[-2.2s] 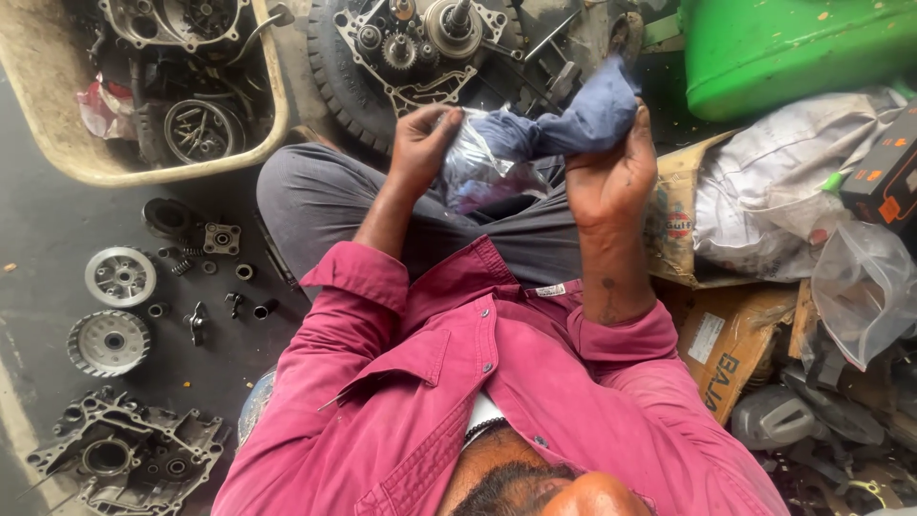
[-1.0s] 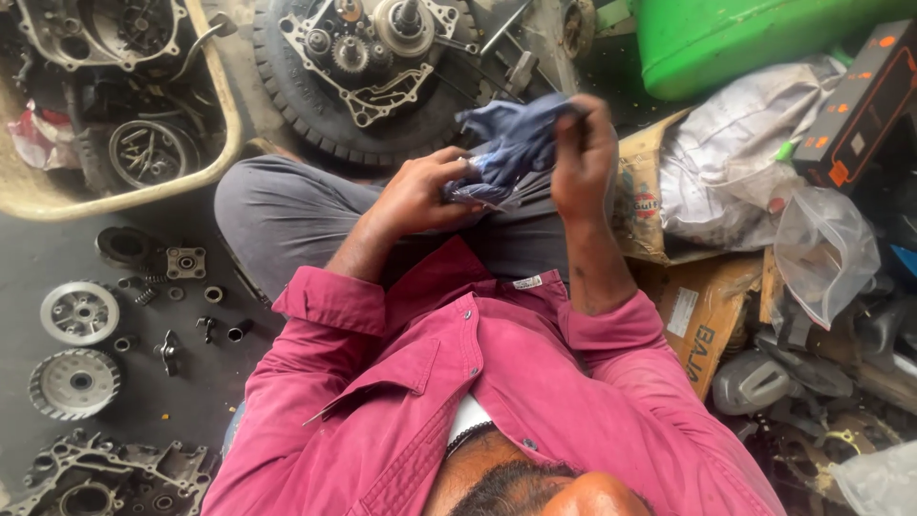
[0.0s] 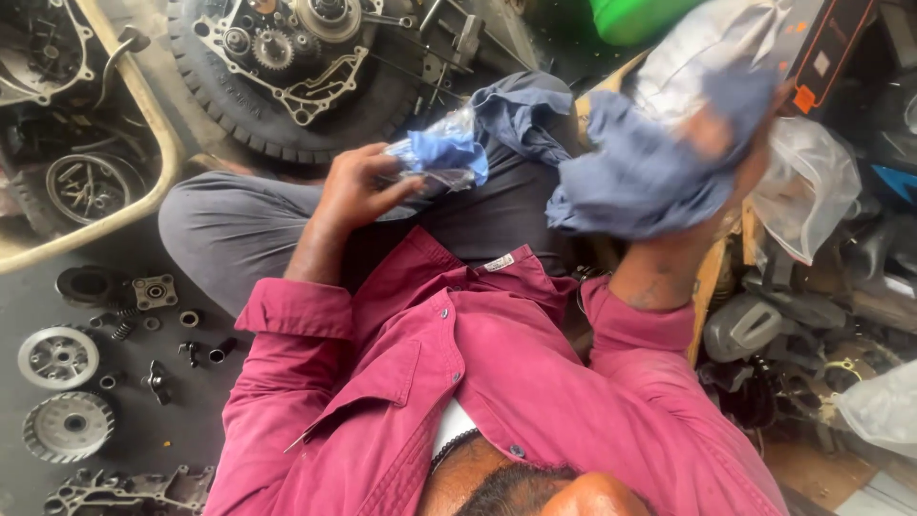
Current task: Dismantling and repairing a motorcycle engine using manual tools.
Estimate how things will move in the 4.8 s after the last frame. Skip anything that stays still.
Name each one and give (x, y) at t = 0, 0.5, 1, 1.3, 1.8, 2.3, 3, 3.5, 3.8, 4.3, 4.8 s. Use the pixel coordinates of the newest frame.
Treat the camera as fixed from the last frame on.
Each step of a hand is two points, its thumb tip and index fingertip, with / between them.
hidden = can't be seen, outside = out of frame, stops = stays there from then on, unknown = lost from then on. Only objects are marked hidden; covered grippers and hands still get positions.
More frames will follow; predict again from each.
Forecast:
grey-blue cloth rag: (652, 169) (533, 194) (533, 194) (533, 194) (556, 136) (563, 125) (529, 101) (464, 117) (427, 146) (424, 164) (478, 196)
clear plastic bag of rags: (441, 155) (439, 155) (458, 163) (659, 120) (858, 191) hidden hidden hidden hidden hidden hidden
left hand: (418, 186)/(399, 176) (407, 185)/(400, 177) (355, 191)/(356, 141) (312, 150)/(305, 132) (476, 181)/(474, 118) (525, 140)/(523, 128) (433, 183)/(501, 160) (459, 183)/(432, 131) (477, 205)/(449, 154) (464, 202)/(432, 170) (508, 202)/(491, 163)
right hand: (722, 106)/(707, 91) (499, 178)/(521, 121) (490, 179)/(497, 168) (705, 113)/(746, 78) (877, 191)/(886, 200) (642, 169)/(632, 140) (460, 106)/(469, 88) (472, 127)/(441, 107) (434, 174)/(403, 158) (461, 191)/(447, 178) (505, 182)/(491, 176)

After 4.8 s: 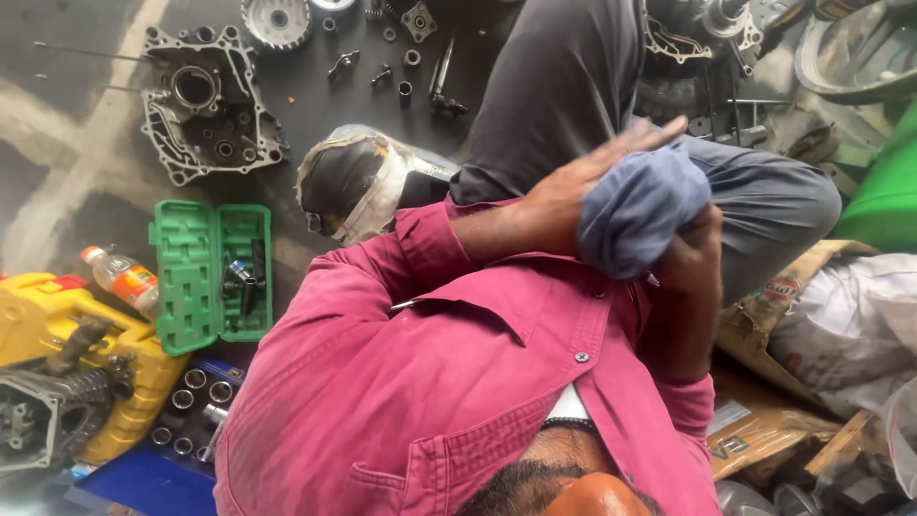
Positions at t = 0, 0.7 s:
grey-blue cloth rag: (640, 209) (752, 162)
left hand: (648, 235)/(669, 190) (655, 241)/(655, 226)
right hand: (651, 212)/(643, 196) (664, 253)/(669, 235)

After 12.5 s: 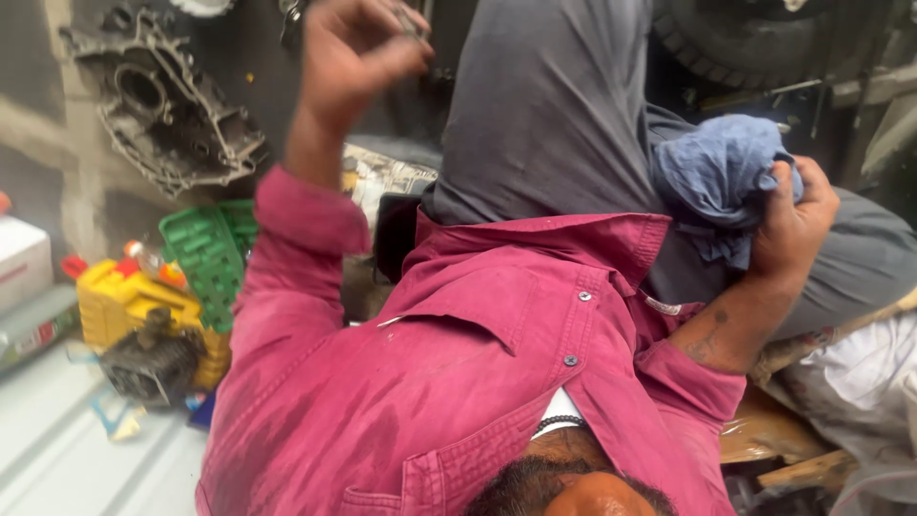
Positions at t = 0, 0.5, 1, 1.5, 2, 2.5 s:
grey-blue cloth rag: (721, 175) (710, 178) (602, 169) (697, 130) (682, 132) (659, 153)
small metal coil spring: (410, 24) (542, 136) (571, 179) (597, 219) (600, 224) (602, 185)
left hand: (438, 61)/(421, 52) (539, 150)/(539, 137) (570, 194)/(575, 160) (581, 229)/(584, 219) (579, 233)/(590, 220) (586, 196)/(604, 192)
right hand: (780, 165)/(767, 171) (762, 168)/(757, 170) (626, 198)/(658, 148) (694, 152)/(716, 122) (690, 150)/(709, 121) (670, 157)/(683, 137)

